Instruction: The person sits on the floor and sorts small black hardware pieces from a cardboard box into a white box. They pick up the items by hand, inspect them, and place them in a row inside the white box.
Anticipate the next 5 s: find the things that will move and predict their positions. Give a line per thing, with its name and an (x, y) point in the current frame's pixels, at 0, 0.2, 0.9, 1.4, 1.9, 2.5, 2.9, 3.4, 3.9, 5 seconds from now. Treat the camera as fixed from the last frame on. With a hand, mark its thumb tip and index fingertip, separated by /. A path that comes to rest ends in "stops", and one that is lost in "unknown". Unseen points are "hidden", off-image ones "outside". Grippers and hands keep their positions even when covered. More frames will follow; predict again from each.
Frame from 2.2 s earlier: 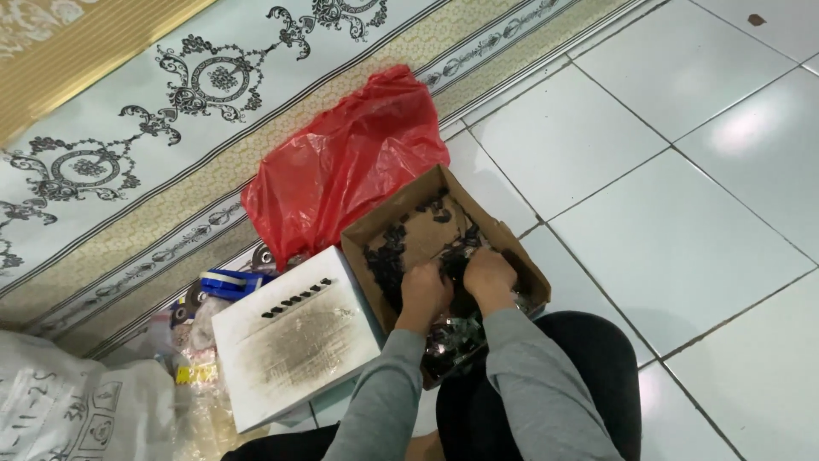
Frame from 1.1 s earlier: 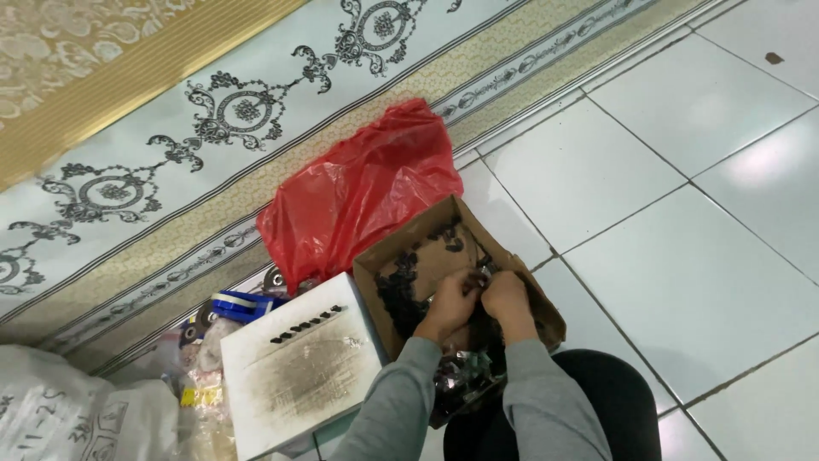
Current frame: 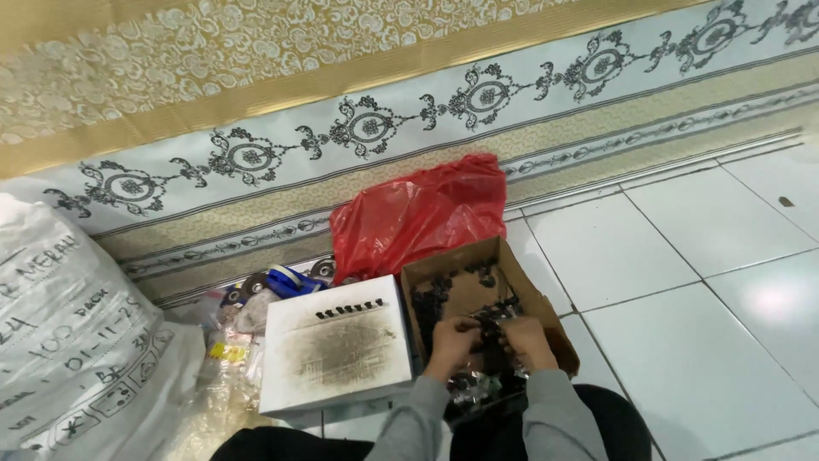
small black hardware piece: hidden (465, 330) (420, 378) (414, 386) (349, 358) (312, 315) (311, 318) (309, 326) stops
left hand: (480, 334)/(481, 327) (450, 342)/(449, 333) (408, 385)/(410, 376) (405, 396)/(406, 387) (334, 374)/(333, 350) (301, 355)/(287, 341) (302, 352)/(291, 340) (321, 358)/(322, 343) (467, 356)/(469, 344) (492, 323)/(491, 325)
right hand: (496, 328)/(494, 335) (477, 323)/(476, 333) (421, 379)/(417, 385) (413, 390)/(413, 396) (350, 361)/(354, 353) (307, 321)/(304, 316) (303, 324)/(301, 316) (385, 311)/(388, 304) (506, 364)/(518, 365) (502, 330)/(504, 339)

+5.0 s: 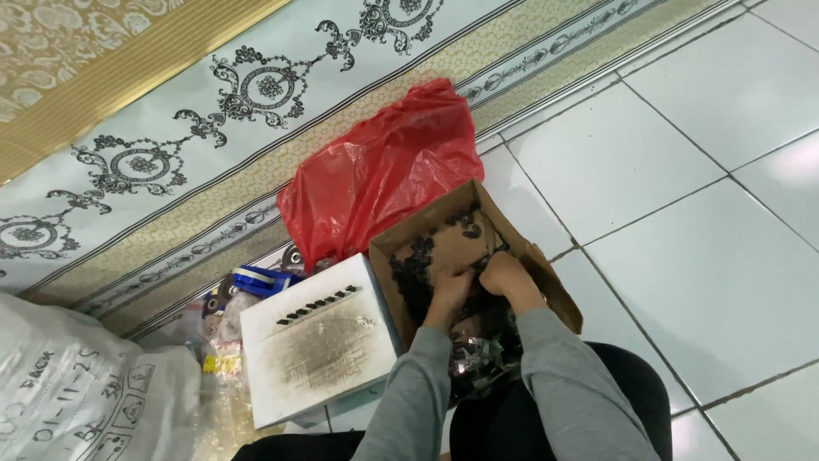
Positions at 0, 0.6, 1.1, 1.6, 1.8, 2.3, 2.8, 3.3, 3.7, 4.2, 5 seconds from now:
small black hardware piece: hidden hidden hidden hidden (428, 295) (401, 356) (380, 377) (293, 346) (271, 327) (279, 319) (267, 327)
left hand: (474, 272)/(474, 273) (475, 275)/(472, 270) (469, 277)/(471, 276) (450, 280)/(450, 274) (408, 309)/(411, 300) (384, 379)/(388, 363) (352, 406)/(358, 395) (370, 449)/(377, 422) (362, 442)/(370, 440) (363, 440)/(375, 434) (367, 450)/(378, 435)
right hand: (488, 275)/(493, 282) (483, 273)/(490, 281) (490, 276)/(494, 284) (470, 268)/(475, 266) (432, 294)/(434, 300) (392, 379)/(392, 376) (372, 399)/(373, 393) (266, 369)/(269, 367) (242, 340)/(241, 335) (260, 333)/(259, 328) (241, 342)/(240, 330)

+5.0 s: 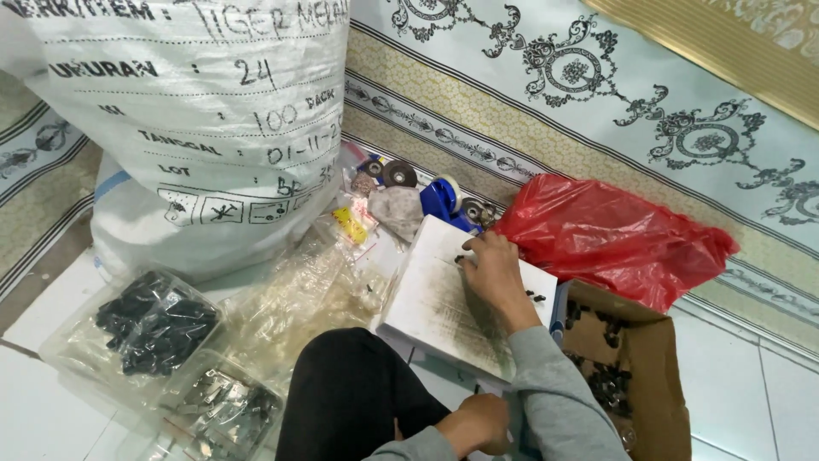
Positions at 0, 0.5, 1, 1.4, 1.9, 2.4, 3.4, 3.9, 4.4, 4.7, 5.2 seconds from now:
left hand: (505, 447)/(496, 434) (511, 454)/(496, 440) (507, 448)/(498, 438) (509, 450)/(492, 445) (565, 458)/(560, 439) (594, 383)/(593, 379) (558, 332)/(552, 330) (567, 361)/(565, 372) (584, 389)/(584, 395) (569, 375)/(570, 383) (588, 397)/(581, 387)
right hand: (464, 260)/(465, 248) (459, 260)/(463, 252) (458, 260)/(461, 255) (463, 263)/(470, 249) (647, 397)/(649, 391) (578, 406)/(572, 396) (613, 394)/(605, 397) (619, 399)/(610, 402) (624, 406)/(612, 409) stops

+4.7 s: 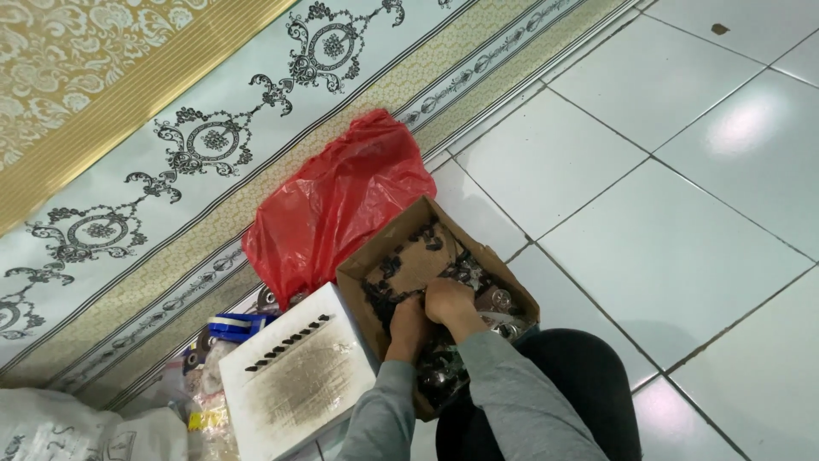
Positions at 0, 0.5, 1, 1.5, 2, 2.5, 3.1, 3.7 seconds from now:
small black hardware piece: hidden hidden hidden hidden (419, 301) (364, 351) (344, 383) (224, 398)
left hand: (422, 311)/(424, 318) (434, 317)/(431, 311) (430, 306)/(432, 302) (432, 307)/(431, 303) (422, 307)/(421, 302) (362, 358)/(364, 347) (337, 392)/(340, 380) (292, 423)/(292, 396)
right hand: (441, 303)/(439, 313) (438, 303)/(439, 317) (441, 299)/(446, 308) (439, 294)/(446, 303) (433, 286)/(435, 298) (365, 354)/(368, 348) (351, 384)/(353, 374) (225, 398)/(227, 391)

